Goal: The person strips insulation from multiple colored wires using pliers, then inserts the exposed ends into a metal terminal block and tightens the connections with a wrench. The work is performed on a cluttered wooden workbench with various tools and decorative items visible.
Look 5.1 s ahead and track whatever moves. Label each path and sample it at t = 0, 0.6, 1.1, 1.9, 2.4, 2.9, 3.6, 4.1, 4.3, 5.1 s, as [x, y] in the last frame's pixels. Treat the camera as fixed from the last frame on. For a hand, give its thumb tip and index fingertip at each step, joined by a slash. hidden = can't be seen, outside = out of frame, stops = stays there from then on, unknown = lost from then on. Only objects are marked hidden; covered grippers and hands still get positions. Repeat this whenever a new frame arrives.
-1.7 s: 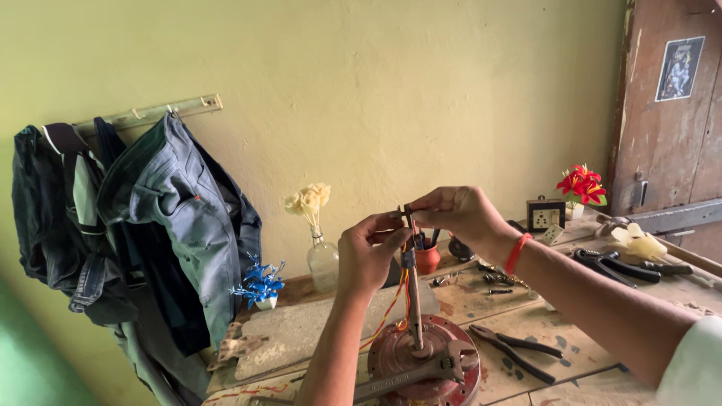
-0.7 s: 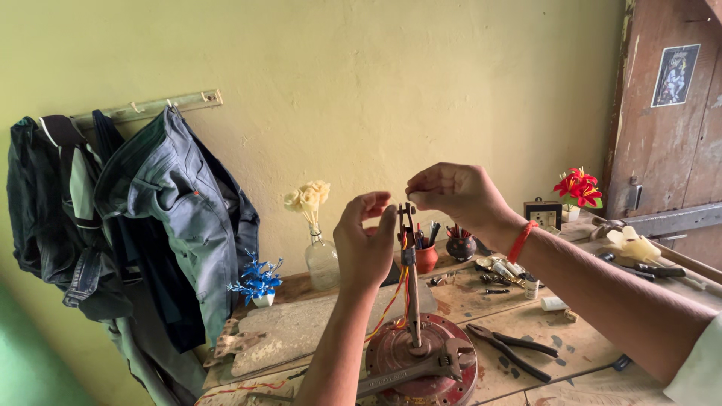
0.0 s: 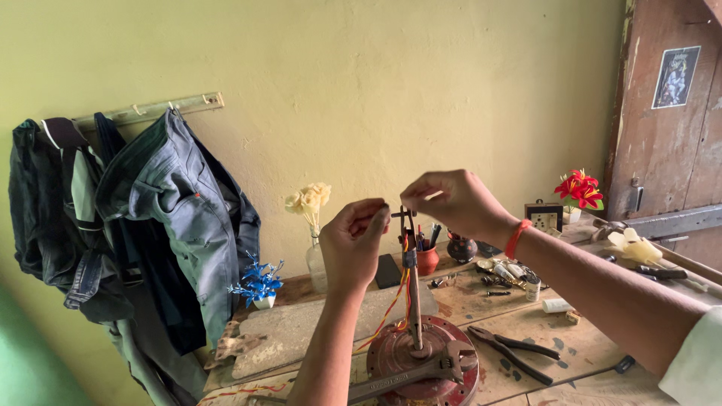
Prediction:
left hand: [385, 212]/[384, 204] [385, 219]/[384, 215] [394, 225]/[389, 222] [395, 223]/[391, 214] stops
right hand: [407, 203]/[405, 197] [413, 214]/[403, 207] [412, 220]/[405, 213] [417, 218]/[409, 202] [422, 218]/[415, 209] [423, 215]/[415, 210] [420, 200]/[423, 213] [421, 204]/[422, 217] [421, 215]/[419, 216] [415, 209]/[418, 216]

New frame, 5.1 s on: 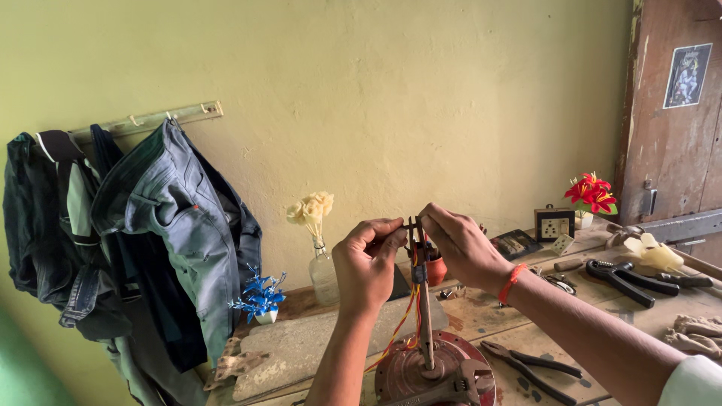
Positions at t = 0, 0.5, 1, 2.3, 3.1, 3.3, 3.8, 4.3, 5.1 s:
adjustable wrench: [422, 398] [422, 398] [422, 398] [472, 354] [489, 282] [488, 282] [488, 257] [490, 242] [500, 216]
left hand: [401, 231]/[401, 222] [401, 234]/[402, 223] [396, 238]/[387, 221] [460, 314]/[448, 295] [462, 253]/[448, 256] [459, 252]/[450, 254] [450, 254]/[449, 250] [402, 239]/[409, 235] [403, 241]/[407, 232]
right hand: [424, 220]/[427, 227] [424, 211]/[432, 234] [439, 215]/[446, 245] [468, 344]/[449, 312] [466, 289]/[459, 269] [466, 283]/[460, 267] [469, 257]/[457, 237] [462, 250]/[456, 227] [468, 232]/[471, 209]

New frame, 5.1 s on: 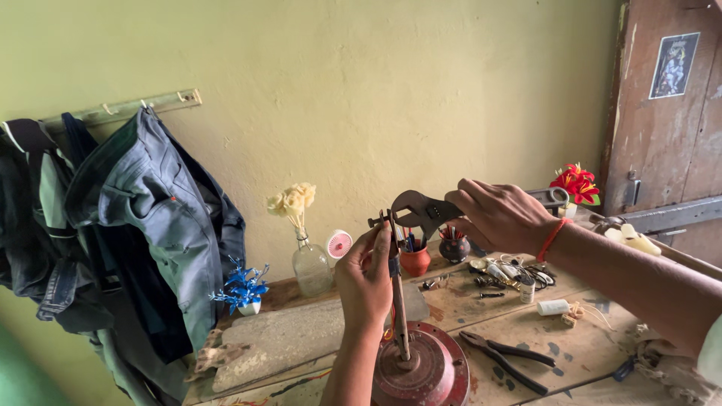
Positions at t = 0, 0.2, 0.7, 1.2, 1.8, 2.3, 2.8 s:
adjustable wrench: [468, 208] [466, 214] [460, 217] [457, 218] [457, 218] [461, 222] [462, 230]
black-handled pliers: [500, 353] [500, 353] [500, 353] [519, 363] [497, 330] [355, 335] [354, 319]
left hand: [384, 233]/[389, 224] [385, 230]/[389, 223] [525, 337]/[500, 328] [521, 345]/[483, 326] [492, 326]/[495, 340] [331, 351]/[365, 306] [351, 314]/[362, 297]
right hand: [450, 224]/[454, 201] [448, 229]/[455, 210] [445, 229]/[453, 211] [443, 229]/[452, 212] [444, 231]/[452, 212] [444, 235]/[456, 217] [450, 242]/[461, 226]

